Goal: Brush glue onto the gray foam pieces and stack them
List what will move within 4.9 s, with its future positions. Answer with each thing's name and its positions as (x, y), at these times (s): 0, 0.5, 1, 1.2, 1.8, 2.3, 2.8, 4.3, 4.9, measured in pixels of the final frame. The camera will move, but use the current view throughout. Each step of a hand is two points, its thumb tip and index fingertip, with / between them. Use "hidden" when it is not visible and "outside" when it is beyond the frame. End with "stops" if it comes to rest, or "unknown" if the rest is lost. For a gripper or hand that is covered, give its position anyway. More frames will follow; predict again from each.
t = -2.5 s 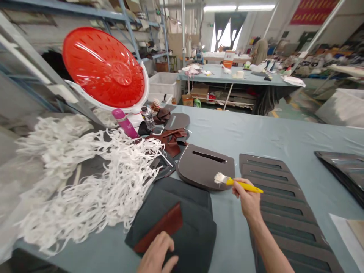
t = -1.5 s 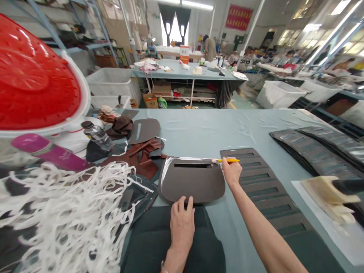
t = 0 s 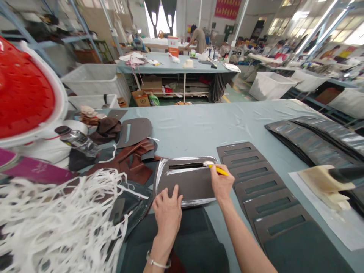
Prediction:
yellow-handled glue brush: (217, 169) (234, 170) (238, 177) (242, 178) (235, 179) (237, 183) (272, 203) outside outside
gray slotted foam piece: (188, 180) (188, 180) (186, 184) (189, 184) (187, 183) (187, 184) (230, 250) outside outside
left hand: (178, 197)/(176, 186) (184, 190)/(181, 185) (224, 172)/(215, 170) (224, 172)/(216, 171) (222, 175)/(215, 173) (213, 176)/(211, 175) (238, 269)/(220, 229) outside outside
right hand: (211, 168)/(209, 168) (230, 168)/(228, 166) (235, 177)/(229, 174) (237, 178)/(232, 175) (225, 180)/(230, 180) (226, 186)/(227, 185) (271, 203)/(263, 201) (354, 260)/(359, 260) (358, 262)/(362, 261)

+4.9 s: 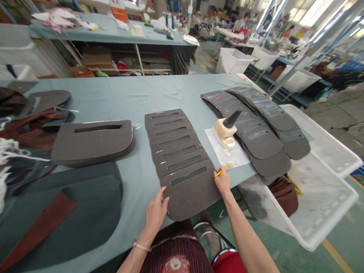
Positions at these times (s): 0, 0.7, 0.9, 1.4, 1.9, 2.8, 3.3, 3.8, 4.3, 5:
yellow-handled glue brush: (224, 169) (223, 169) (223, 170) (187, 181) (211, 169) (210, 169) (197, 165) (179, 166) (187, 161) (195, 156)
left hand: (167, 198)/(166, 188) (167, 198)/(166, 188) (167, 198)/(166, 188) (170, 205)/(168, 193) (171, 205)/(168, 193) (171, 203)/(168, 192) (167, 194)/(167, 184) (165, 185)/(165, 178) stops
right hand: (216, 172)/(218, 171) (215, 173)/(218, 171) (216, 172)/(220, 170) (186, 181)/(184, 180) (211, 168)/(210, 169) (209, 167)/(209, 168) (194, 164)/(194, 165) (181, 164)/(180, 164) (184, 161)/(184, 162) (191, 156)/(192, 158)

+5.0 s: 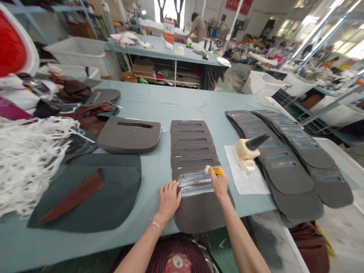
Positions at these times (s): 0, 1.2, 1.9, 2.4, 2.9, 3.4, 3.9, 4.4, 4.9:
yellow-handled glue brush: (214, 171) (244, 164) (268, 173) (194, 161) (208, 154) (217, 157) (185, 150) (190, 150) (216, 147)
left hand: (179, 192)/(179, 183) (180, 180)/(178, 175) (153, 191)/(150, 194) (177, 173)/(177, 167) (176, 171)/(177, 166) (176, 170)/(177, 165) (176, 164)/(177, 158) stops
right hand: (211, 170)/(210, 172) (244, 165)/(242, 164) (269, 172)/(267, 172) (193, 160)/(192, 161) (206, 155)/(205, 155) (218, 156)/(217, 157) (188, 150)/(187, 151) (192, 149)/(191, 150) (215, 147)/(214, 148)

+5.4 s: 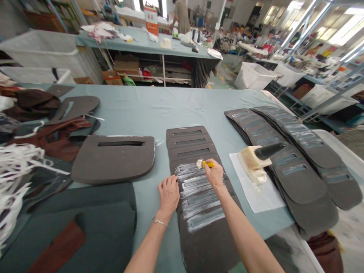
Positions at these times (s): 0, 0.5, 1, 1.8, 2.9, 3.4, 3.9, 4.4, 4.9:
yellow-handled glue brush: (206, 164) (221, 160) (223, 160) (223, 161) (222, 169) (192, 187) (233, 176) (230, 177) (195, 196)
left hand: (176, 184)/(179, 178) (178, 183)/(179, 178) (178, 183)/(179, 178) (177, 183)/(178, 178) (181, 193)/(183, 186) (181, 201)/(183, 195) (183, 202)/(184, 195) (184, 203)/(185, 195) (186, 215)/(188, 206)
right hand: (204, 163)/(203, 164) (220, 161)/(219, 161) (220, 161)/(218, 161) (222, 161)/(220, 161) (221, 169)/(219, 169) (195, 188)/(191, 187) (231, 176)/(229, 177) (230, 177)/(227, 178) (197, 199)/(193, 196)

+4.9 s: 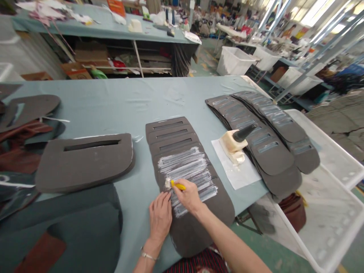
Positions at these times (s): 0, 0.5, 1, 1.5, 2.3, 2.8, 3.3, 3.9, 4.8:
yellow-handled glue brush: (175, 184) (214, 166) (189, 191) (188, 199) (222, 185) (184, 224) (222, 201) (197, 211) (220, 178)
left hand: (170, 203)/(172, 194) (168, 203)/(170, 195) (173, 216)/(175, 206) (172, 221)/(173, 210) (176, 224)/(176, 213) (174, 234)/(174, 223) (175, 234)/(175, 224) (174, 234)/(175, 224) (171, 205)/(170, 197)
right hand: (178, 186)/(174, 185) (214, 166)/(212, 167) (190, 192)/(187, 192) (189, 201)/(185, 200) (221, 187)/(219, 188) (186, 228)/(182, 227) (227, 201)/(224, 200) (194, 217)/(190, 216) (216, 179)/(215, 180)

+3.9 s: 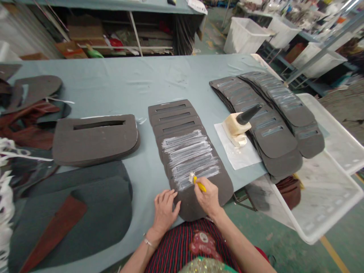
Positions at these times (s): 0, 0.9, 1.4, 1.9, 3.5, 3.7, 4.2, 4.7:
yellow-handled glue brush: (198, 183) (220, 155) (264, 146) (258, 145) (196, 115) (176, 117) (171, 122) (161, 126)
left hand: (177, 202)/(178, 194) (174, 178)/(173, 172) unknown
right hand: (195, 187)/(191, 187) (217, 157)/(215, 158) (264, 145)/(262, 146) (257, 143)/(256, 144) (194, 114)/(195, 115) (175, 117)/(176, 120) (174, 122)/(171, 122) (164, 125)/(161, 125)

